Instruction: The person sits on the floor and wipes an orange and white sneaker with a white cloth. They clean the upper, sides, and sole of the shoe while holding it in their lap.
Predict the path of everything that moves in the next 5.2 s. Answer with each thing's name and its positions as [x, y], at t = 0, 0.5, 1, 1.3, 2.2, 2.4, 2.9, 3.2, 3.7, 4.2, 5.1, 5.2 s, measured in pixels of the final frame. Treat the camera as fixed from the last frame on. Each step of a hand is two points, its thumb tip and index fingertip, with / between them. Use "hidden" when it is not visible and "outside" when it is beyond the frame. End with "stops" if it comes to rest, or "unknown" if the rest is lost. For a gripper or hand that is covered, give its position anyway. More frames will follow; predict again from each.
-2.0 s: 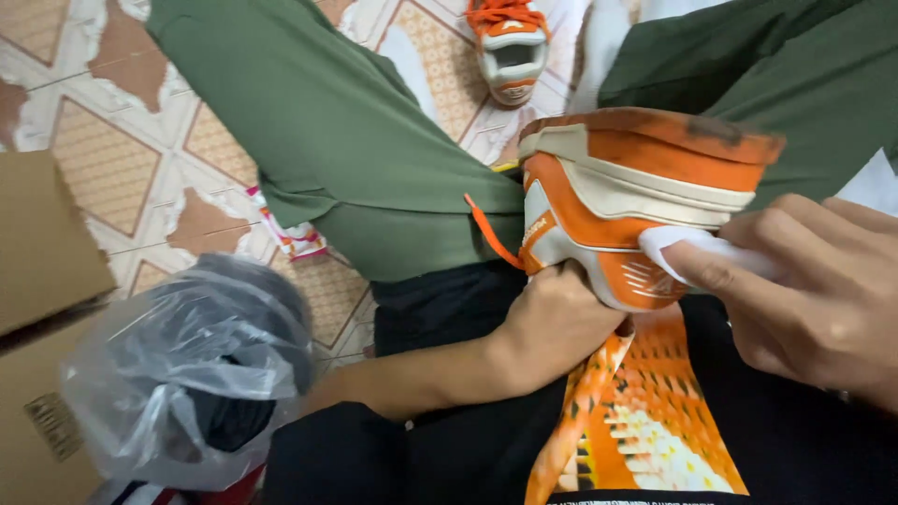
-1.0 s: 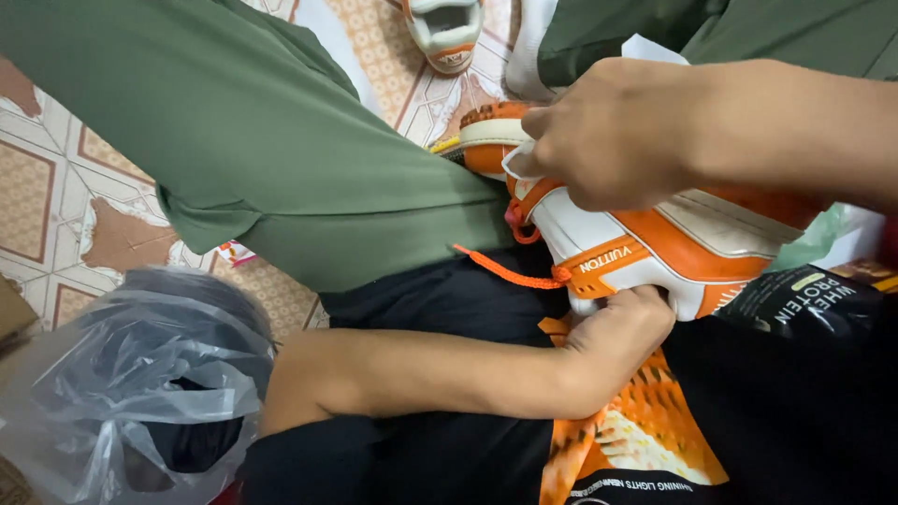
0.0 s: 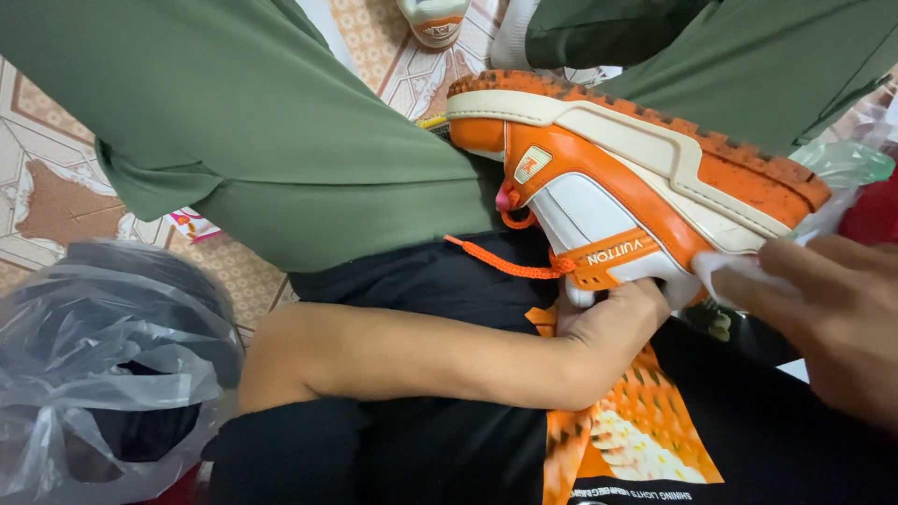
orange and white sneaker: [624, 189] [592, 181] [614, 146] [593, 190] [600, 173] [589, 171] [585, 173] [584, 164] [514, 170] [425, 182] [363, 169] [369, 169]
white cloth: [730, 272] [621, 156] [690, 143] [734, 57] [731, 212] [694, 180] [715, 180] [708, 193] [610, 177] [529, 135] [478, 152] [506, 137]
left hand: [575, 280]/[609, 289] [596, 264]/[632, 270] [598, 264]/[652, 248] [600, 268]/[631, 274] [601, 268]/[593, 282] [603, 268]/[595, 280] [604, 266]/[598, 276] [558, 259]/[557, 290] [541, 261]/[524, 275] [473, 274]/[450, 260] [456, 258]/[428, 240] [456, 256]/[427, 240]
right hand: [790, 300]/[710, 263] [691, 210]/[641, 169] [594, 239]/[558, 214] [607, 159]/[580, 148] [798, 255]/[725, 206] [737, 235]/[693, 192] [755, 240]/[710, 187] [753, 226]/[704, 185] [635, 199]/[593, 176] [556, 163]/[511, 136] [508, 181]/[456, 151] [533, 165]/[485, 138]

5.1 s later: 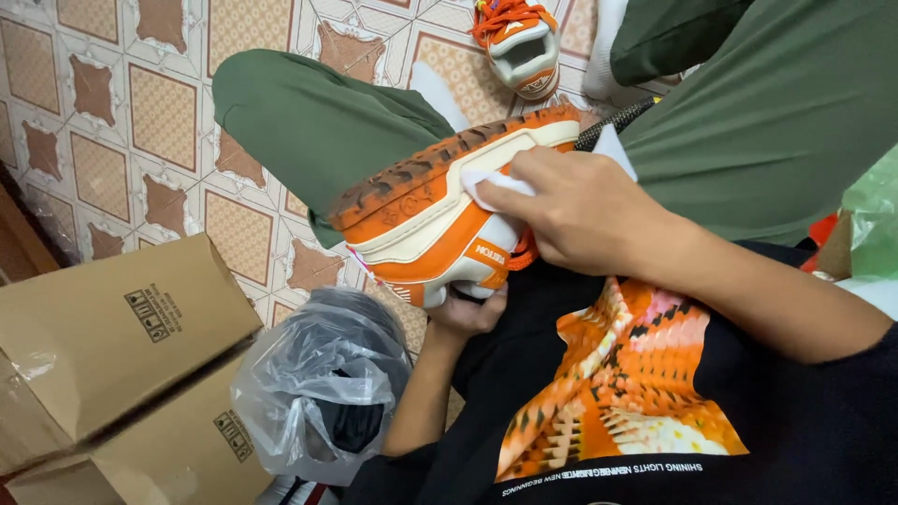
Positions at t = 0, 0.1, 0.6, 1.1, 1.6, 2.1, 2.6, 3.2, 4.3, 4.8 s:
orange and white sneaker: [446, 213] [452, 213] [469, 215] [471, 213] [472, 214] [468, 213] [462, 215] [484, 204] [478, 203] [476, 202]
white cloth: [494, 187] [522, 170] [513, 200] [515, 179] [509, 193] [494, 187] [493, 205] [535, 164] [520, 164] [509, 173]
left hand: [531, 277]/[501, 262] [532, 275]/[502, 263] [539, 267]/[499, 261] [533, 272]/[501, 259] [530, 269]/[507, 267] [528, 270]/[508, 261] [531, 269]/[506, 257] [537, 269]/[518, 251] [541, 262]/[514, 243] [559, 248]/[521, 231]
right hand: [524, 204]/[476, 189] [550, 187]/[506, 175] [546, 225]/[495, 206] [535, 201]/[492, 181] [534, 210]/[485, 193] [522, 209]/[472, 187] [513, 242]/[473, 208] [558, 183]/[510, 160] [543, 189]/[501, 159] [535, 203]/[489, 166]

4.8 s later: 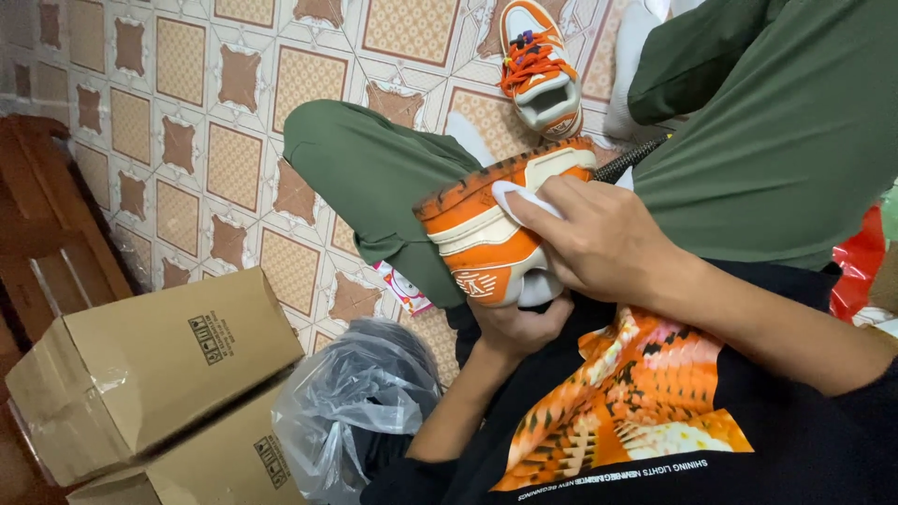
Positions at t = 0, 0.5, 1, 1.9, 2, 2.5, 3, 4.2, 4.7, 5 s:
orange and white sneaker: [494, 227] [488, 228] [535, 217] [651, 196] [649, 193] [650, 191] [585, 198] [493, 161] [560, 173] [562, 172]
white cloth: [519, 199] [504, 197] [559, 175] outside outside [740, 136] [690, 160] [672, 116] [663, 148] [646, 153]
left hand: [572, 269]/[534, 252] [581, 261]/[534, 240] [606, 273]/[576, 258] [660, 269]/[673, 295] [660, 271]/[675, 295] [663, 273]/[677, 299] [647, 269]/[601, 272] [447, 223]/[428, 183] [489, 214]/[484, 178] [492, 208]/[483, 173]
right hand: [542, 225]/[502, 194] [533, 227]/[489, 197] [599, 216]/[556, 185] [695, 155]/[668, 154] [679, 143]/[675, 154] [858, 133]/[727, 142] [731, 168]/[678, 170] [684, 140]/[646, 91] [702, 191]/[643, 147] [692, 202]/[637, 157]

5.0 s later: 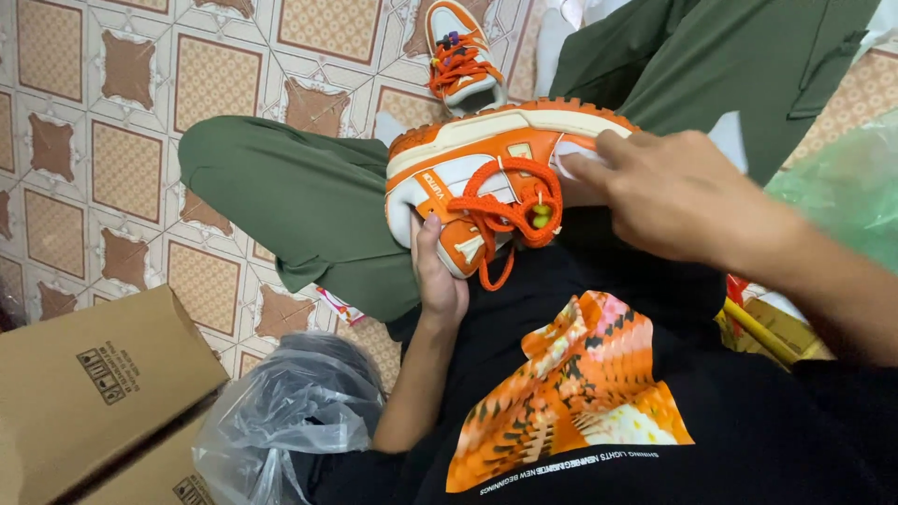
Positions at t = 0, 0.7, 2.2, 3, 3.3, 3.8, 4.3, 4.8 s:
white cloth: [575, 157] [565, 159] [560, 183] [560, 137] [543, 140] [549, 173] [562, 136] [557, 168]
left hand: [432, 215]/[419, 178] [434, 217]/[421, 179] [438, 218]/[428, 181] [439, 218]/[430, 183] [439, 218]/[429, 183] [440, 218]/[424, 180] [441, 213]/[427, 179] [499, 229]/[458, 198]
right hand: [618, 203]/[568, 161] [607, 201]/[556, 162] [611, 216]/[554, 194] [596, 166]/[565, 146] [562, 174]/[541, 151] [600, 198]/[551, 184] [607, 177]/[558, 139] [601, 202]/[561, 179]

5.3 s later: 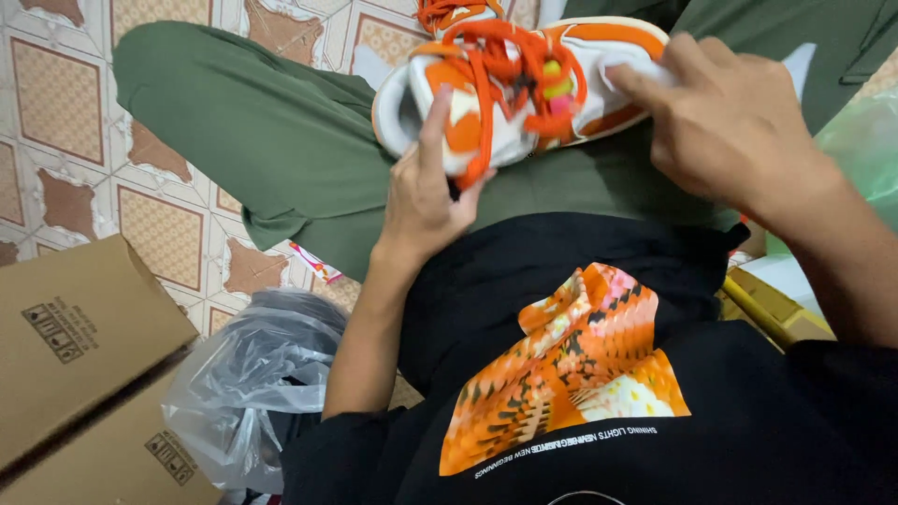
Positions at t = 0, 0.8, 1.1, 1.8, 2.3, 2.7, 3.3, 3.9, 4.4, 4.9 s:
orange and white sneaker: [516, 95] [482, 89] [490, 160] [490, 155] stops
white cloth: [631, 70] [591, 72] [583, 155] [559, 208] [558, 156] [583, 146] [567, 142] [573, 181] [587, 151] [553, 203]
left hand: [489, 168]/[443, 100] [445, 29]/[400, 6] [460, 100]/[396, 18] [479, 84]/[428, 67] [480, 86]/[438, 44] [477, 94]/[448, 2] [477, 98]/[459, 6] [479, 99]/[457, 5] [479, 102]/[463, 1] [475, 102]/[466, 3]
right hand: [660, 112]/[614, 70] [620, 117]/[569, 83] [629, 189]/[567, 165] [601, 215]/[542, 211] [599, 188]/[542, 160] [624, 169]/[571, 154] [606, 171]/[553, 147] [598, 190]/[554, 191] [604, 173]/[573, 162] [588, 202]/[536, 203]

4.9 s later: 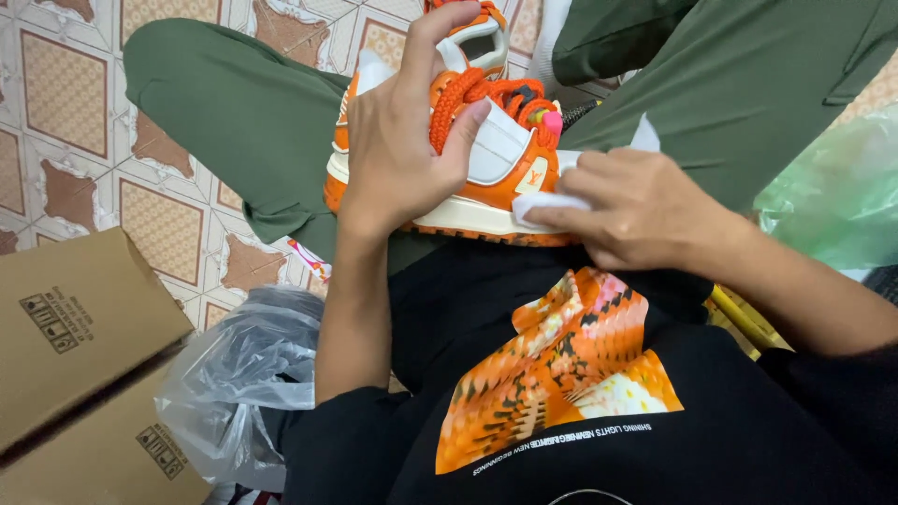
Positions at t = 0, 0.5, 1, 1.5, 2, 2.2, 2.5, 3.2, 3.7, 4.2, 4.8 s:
orange and white sneaker: [491, 154] [490, 151] [486, 144] [485, 173] [483, 186] [483, 189] [472, 203] [463, 230] [462, 229] stops
white cloth: [547, 208] [520, 214] [512, 190] [635, 150] [589, 238] [640, 187] [626, 245] [590, 193] [614, 188] [584, 196] [589, 257]
left hand: [474, 108]/[467, 14] [477, 104]/[469, 19] [476, 81]/[458, 5] [483, 106]/[465, 35] [492, 142]/[474, 111] [491, 146]/[472, 114] [487, 208]/[454, 177] [446, 301]/[407, 310] [449, 296]/[410, 303] [456, 284]/[418, 290] [455, 285]/[419, 291]
right hand: [581, 207]/[530, 206] [563, 231]/[507, 219] [554, 213]/[499, 192] [687, 163]/[612, 158] [632, 252]/[574, 240] [675, 223]/[626, 201] [669, 280]/[610, 245] [625, 200]/[566, 197] [656, 206]/[585, 195] [626, 227]/[568, 195] [629, 268]/[574, 262]

